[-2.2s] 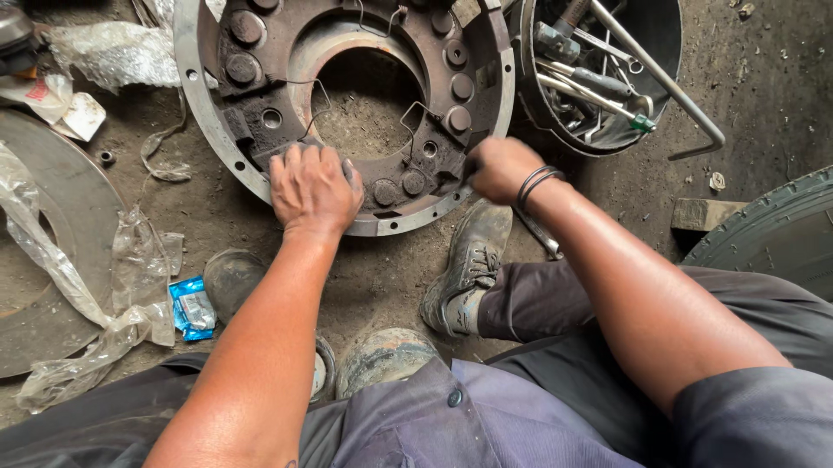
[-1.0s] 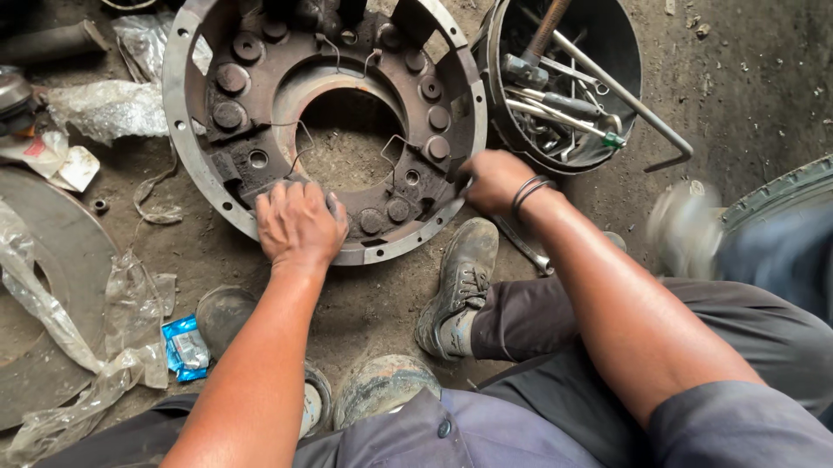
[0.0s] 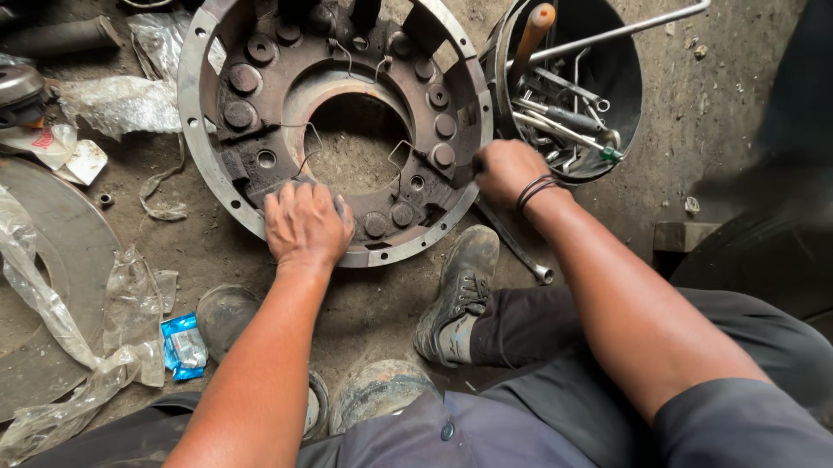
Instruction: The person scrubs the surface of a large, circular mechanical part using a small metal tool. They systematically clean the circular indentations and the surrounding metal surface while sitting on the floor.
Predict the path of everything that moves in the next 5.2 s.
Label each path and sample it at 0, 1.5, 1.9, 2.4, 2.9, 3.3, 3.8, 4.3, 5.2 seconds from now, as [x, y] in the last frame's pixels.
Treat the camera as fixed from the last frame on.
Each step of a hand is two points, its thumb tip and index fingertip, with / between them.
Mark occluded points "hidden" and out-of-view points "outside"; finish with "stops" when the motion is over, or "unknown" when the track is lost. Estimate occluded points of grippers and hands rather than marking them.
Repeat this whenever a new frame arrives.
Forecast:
large circular metal clutch housing: [337, 116] [343, 114] [346, 116] [349, 123] [343, 117] [333, 111] [326, 111] [320, 102] [327, 115]
small metal scraping tool: [474, 169] [477, 178] [463, 198] [460, 186] [456, 173] [452, 170] [466, 161] [454, 155] [446, 182]
left hand: [340, 202]/[321, 203] [348, 201]/[328, 204] [349, 200]/[328, 200] [349, 204]/[332, 204] [421, 232]/[401, 215] [402, 225]/[406, 217] [385, 238]/[393, 229] [343, 261]/[349, 236] [367, 190]/[348, 196]
right hand: [479, 178]/[476, 164] [487, 172]/[477, 162] [472, 199]/[461, 192] [436, 227]/[425, 216] [469, 183]/[469, 180] [468, 177]/[471, 175] [481, 164]/[479, 161] [471, 159]/[472, 150] [458, 181]/[452, 173]

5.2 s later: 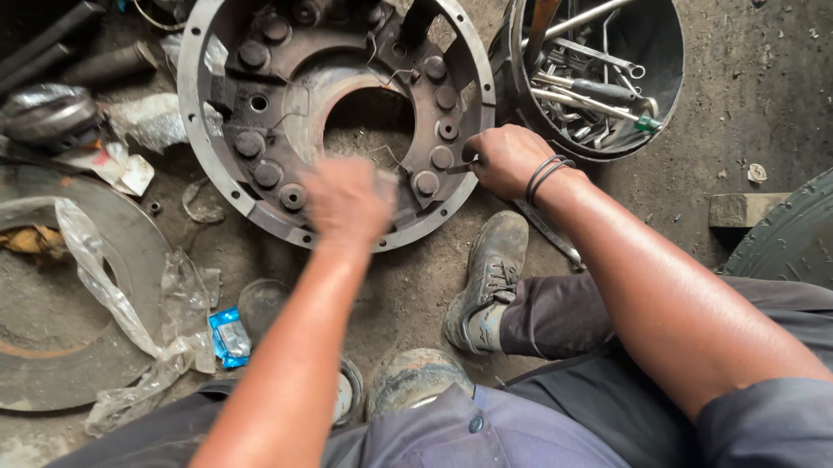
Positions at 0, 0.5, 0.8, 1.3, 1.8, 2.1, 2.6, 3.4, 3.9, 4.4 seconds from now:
small metal scraping tool: [462, 166] [470, 173] hidden hidden hidden hidden hidden hidden [431, 198] hidden
left hand: [382, 179]/[364, 186] [314, 188]/[291, 182] [312, 189]/[294, 193] [313, 186]/[298, 197] stops
right hand: [475, 165]/[469, 156] [479, 177]/[469, 173] [477, 176]/[473, 172] [464, 178]/[464, 172] [458, 185]/[461, 178] [456, 184]/[455, 175] [462, 186]/[460, 180] [464, 180]/[462, 175] [445, 188]/[440, 183] [453, 180]/[457, 178]

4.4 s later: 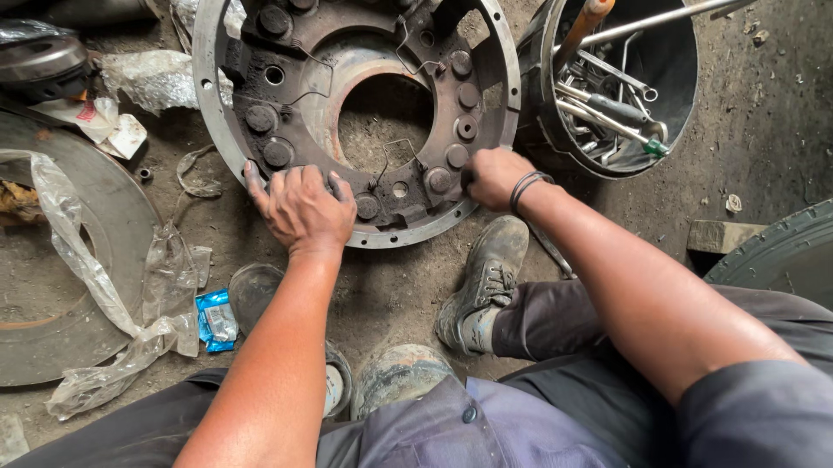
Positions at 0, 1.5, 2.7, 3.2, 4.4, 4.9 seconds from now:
small metal scraping tool: hidden hidden [482, 154] hidden [440, 202] [455, 195]
right hand: [475, 181]/[477, 179] [486, 169]/[486, 163] [492, 159]/[491, 151] [487, 167]/[487, 164] [447, 203]/[441, 200] [468, 200]/[453, 187]

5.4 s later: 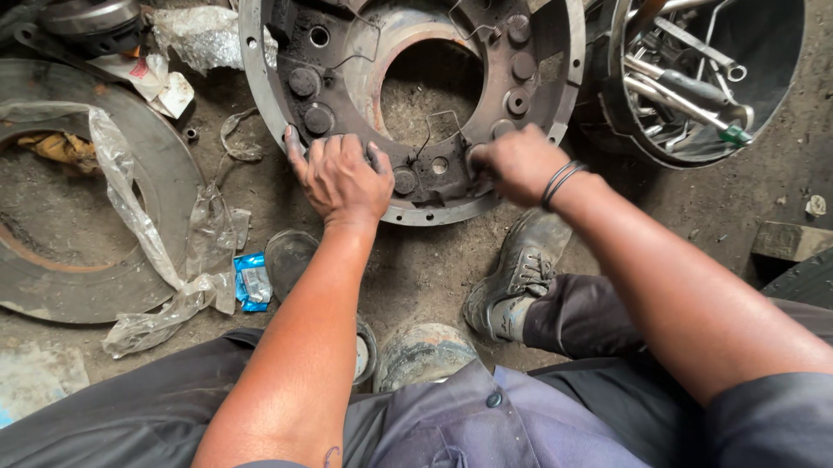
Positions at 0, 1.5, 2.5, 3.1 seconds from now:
small metal scraping tool: [476, 181] [491, 187] [533, 134] [544, 117]
right hand: [497, 183]/[483, 172] [511, 179]/[515, 178] [552, 148]/[547, 145] [567, 105]/[559, 101]

